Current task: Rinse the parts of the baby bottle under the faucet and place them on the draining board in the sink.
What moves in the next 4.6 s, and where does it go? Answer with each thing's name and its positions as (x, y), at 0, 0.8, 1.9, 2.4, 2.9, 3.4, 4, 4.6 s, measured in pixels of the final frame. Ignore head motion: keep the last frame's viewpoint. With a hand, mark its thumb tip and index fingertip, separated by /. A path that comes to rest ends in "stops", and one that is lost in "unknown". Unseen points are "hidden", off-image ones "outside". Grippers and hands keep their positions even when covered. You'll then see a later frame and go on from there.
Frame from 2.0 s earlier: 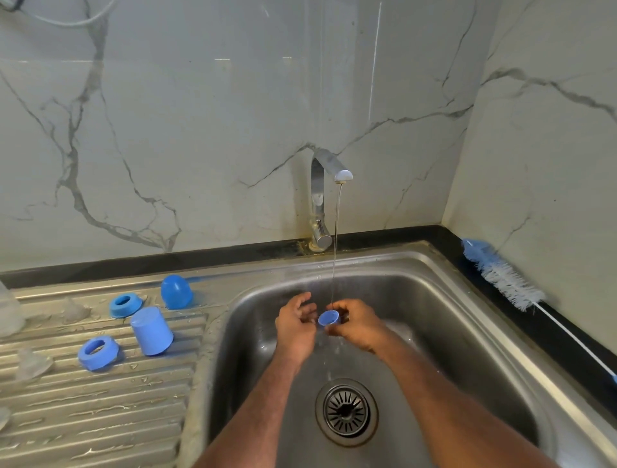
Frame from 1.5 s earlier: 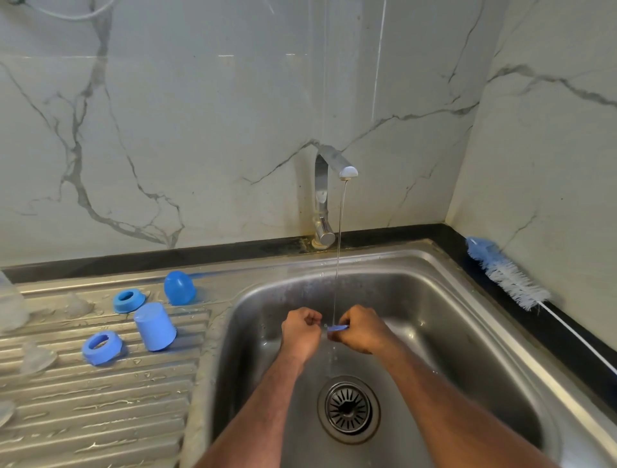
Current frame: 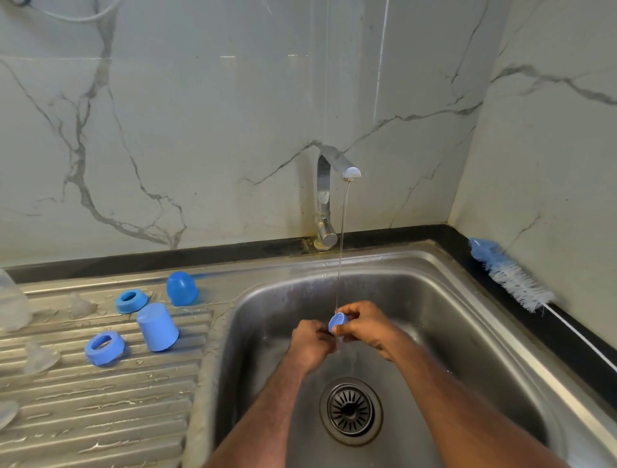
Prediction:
blue bottle collar ring: (337, 322) (329, 327) (76, 400) (72, 406) stops
light blue cylindrical bottle cap: hidden hidden (457, 438) (457, 438) (457, 438) (417, 407) (337, 313) (329, 309)
left hand: (336, 344)/(335, 343) (312, 342)/(315, 336) outside (177, 351)/(153, 376) (387, 378)/(380, 394) (330, 347)/(333, 352) (340, 321)/(340, 315) (336, 319)/(335, 302)
right hand: (334, 334)/(335, 318) (328, 338)/(325, 318) (47, 437)/(58, 380) (238, 363)/(231, 352) (436, 389)/(431, 381) (424, 399)/(415, 387) (346, 298)/(335, 308) (341, 290)/(329, 301)

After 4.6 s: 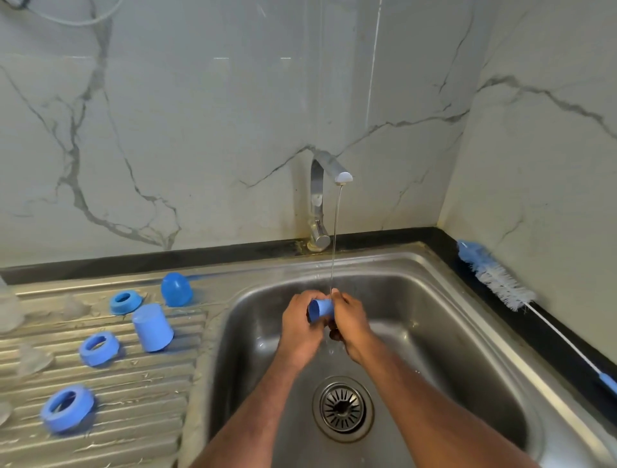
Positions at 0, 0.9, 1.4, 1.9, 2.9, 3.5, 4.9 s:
light blue cylindrical bottle cap: (321, 310) (324, 310) (327, 332) (324, 317) (333, 312) (322, 309) (330, 326)
left hand: (328, 319)/(327, 303) (323, 317)/(306, 296) (299, 328)/(311, 317) (331, 334)/(322, 327) (334, 317)/(339, 316) (325, 322)/(322, 321) (309, 334)/(316, 323)
right hand: (333, 291)/(322, 302) (320, 329)/(320, 307) (326, 346)/(327, 329) (318, 328)/(327, 315) (338, 317)/(327, 327) (327, 299)/(324, 299) (331, 343)/(328, 330)

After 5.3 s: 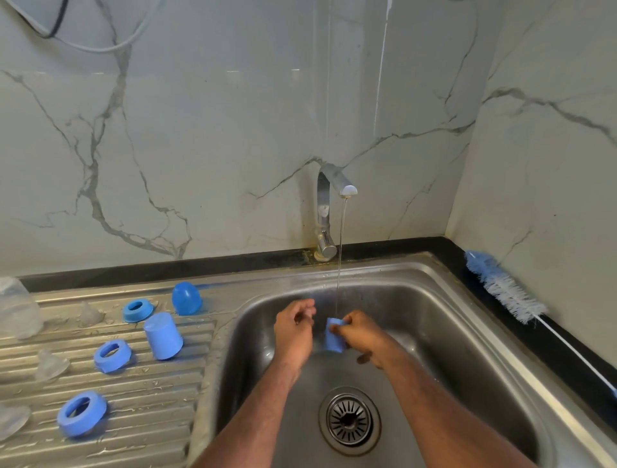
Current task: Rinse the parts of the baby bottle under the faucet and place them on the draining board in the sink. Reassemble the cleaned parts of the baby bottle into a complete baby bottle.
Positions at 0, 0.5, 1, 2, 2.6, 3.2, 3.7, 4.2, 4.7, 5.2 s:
light blue cylindrical bottle cap: (335, 335) (335, 322) (331, 297) (142, 395) (133, 389) stops
clear bottle nipple: (12, 421) (12, 421) (12, 421) (12, 421) (12, 421) (12, 421) (12, 421) (12, 421) (12, 413) (19, 407)
left hand: (306, 316)/(314, 303) (323, 250)/(321, 230) (300, 288)/(306, 286) (20, 408)/(19, 430) outside outside outside outside outside outside
right hand: (330, 329)/(338, 333) (332, 332)/(339, 314) (330, 313)/(331, 294) (142, 416)/(145, 364) (94, 386)/(97, 349) outside outside outside outside outside

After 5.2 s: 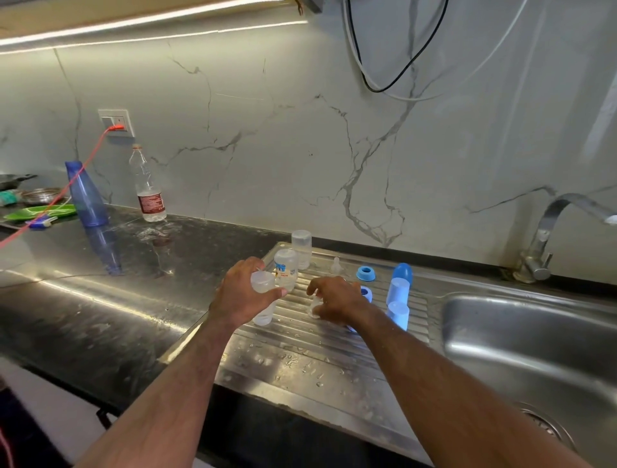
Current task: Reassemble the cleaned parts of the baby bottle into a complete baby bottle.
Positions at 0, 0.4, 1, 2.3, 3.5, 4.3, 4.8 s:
blue bottle collar ring: (352, 328) (352, 328) (349, 297) (478, 310) (479, 329) stops
clear bottle nipple: (316, 306) (328, 287) (381, 272) (473, 308) hidden (489, 324) (492, 327)
left hand: (287, 290)/(265, 269) (312, 270)/(293, 258) (365, 297)/(359, 295) (495, 320)/(488, 293) (508, 344)/(502, 328) (498, 335)/(498, 318) (500, 333)/(503, 324)
right hand: (313, 312)/(306, 293) (329, 288)/(327, 278) (394, 267)/(392, 264) (491, 329)/(499, 311) (497, 325)/(494, 325) (497, 333)/(488, 313) (496, 331)/(491, 321)

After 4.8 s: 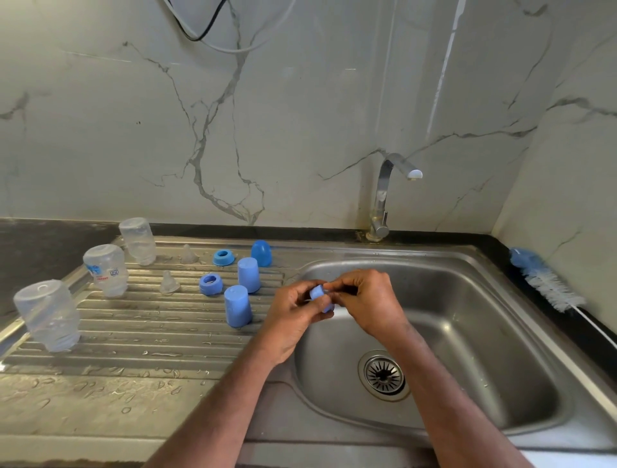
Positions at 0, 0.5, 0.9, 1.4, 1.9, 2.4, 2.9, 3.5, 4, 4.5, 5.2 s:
blue bottle collar ring: (321, 298) (322, 303) (324, 293) (321, 298) (202, 291) (160, 300) (149, 302) (267, 273) (254, 278) (251, 282) (261, 275)
clear baby bottle body: (49, 315) (49, 315) (49, 315) (49, 315) (49, 315) (49, 315) (72, 297) (220, 277) (220, 283) (215, 289) (229, 285)
clear bottle nipple: (333, 291) (334, 294) (336, 289) (330, 286) (204, 275) (172, 285) (169, 289) (285, 271) (272, 277) (269, 276) (279, 268)
left hand: (330, 298)/(334, 288) (317, 286)/(337, 291) (325, 290)/(335, 283) (331, 305)/(324, 286) (214, 299)/(210, 278) (130, 310)/(63, 290) (70, 284)/(30, 270) (201, 283)/(209, 263) (212, 292)/(217, 266) (220, 304)/(216, 276) (234, 297)/(231, 275)
right hand: (331, 296)/(326, 287) (333, 304)/(327, 284) (335, 287)/(331, 278) (334, 292)/(332, 273) (263, 286)/(262, 284) (151, 295)/(164, 292) (143, 304)/(159, 282) (269, 281)/(273, 263) (256, 287)/(260, 266) (254, 290)/(251, 267) (254, 279)/(255, 268)

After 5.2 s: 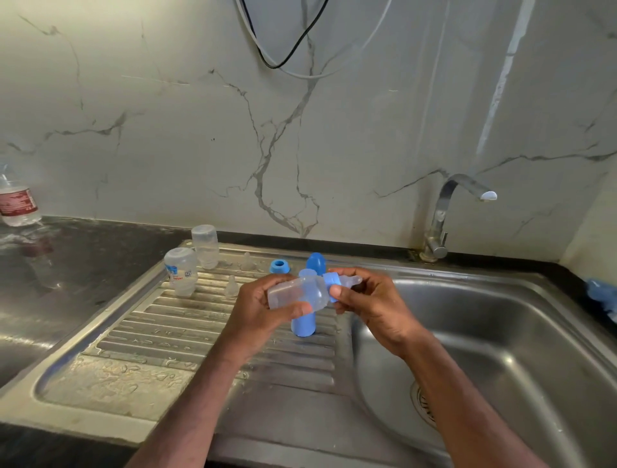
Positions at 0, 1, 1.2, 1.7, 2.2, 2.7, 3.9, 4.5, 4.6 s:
blue bottle collar ring: (333, 287) (319, 293) (315, 290) (271, 264) (290, 289) (304, 294) (208, 287) (122, 294) (122, 295)
light blue cylindrical bottle cap: (304, 322) (304, 322) (304, 322) (304, 322) (336, 286) (326, 290) (212, 266) (114, 271) (115, 273)
clear baby bottle body: (298, 294) (286, 305) (281, 301) (243, 285) (259, 296) (275, 301) (206, 316) (134, 320) (136, 320)
clear bottle nipple: (350, 282) (339, 290) (336, 286) (284, 253) (307, 286) hidden hidden hidden hidden
left hand: (309, 306)/(302, 284) (281, 281)/(292, 299) (282, 290)/(290, 299) (243, 277)/(245, 276) (268, 306)/(267, 280) (286, 313)/(281, 283) (189, 339)/(177, 306) (98, 338)/(92, 344) (98, 342)/(93, 347)
right hand: (327, 290)/(324, 279) (316, 298)/(313, 276) (314, 293)/(308, 279) (319, 295)/(325, 276) (337, 286)/(344, 276) (327, 293)/(335, 277) (205, 295)/(219, 259) (105, 305)/(129, 267) (107, 307)/(130, 267)

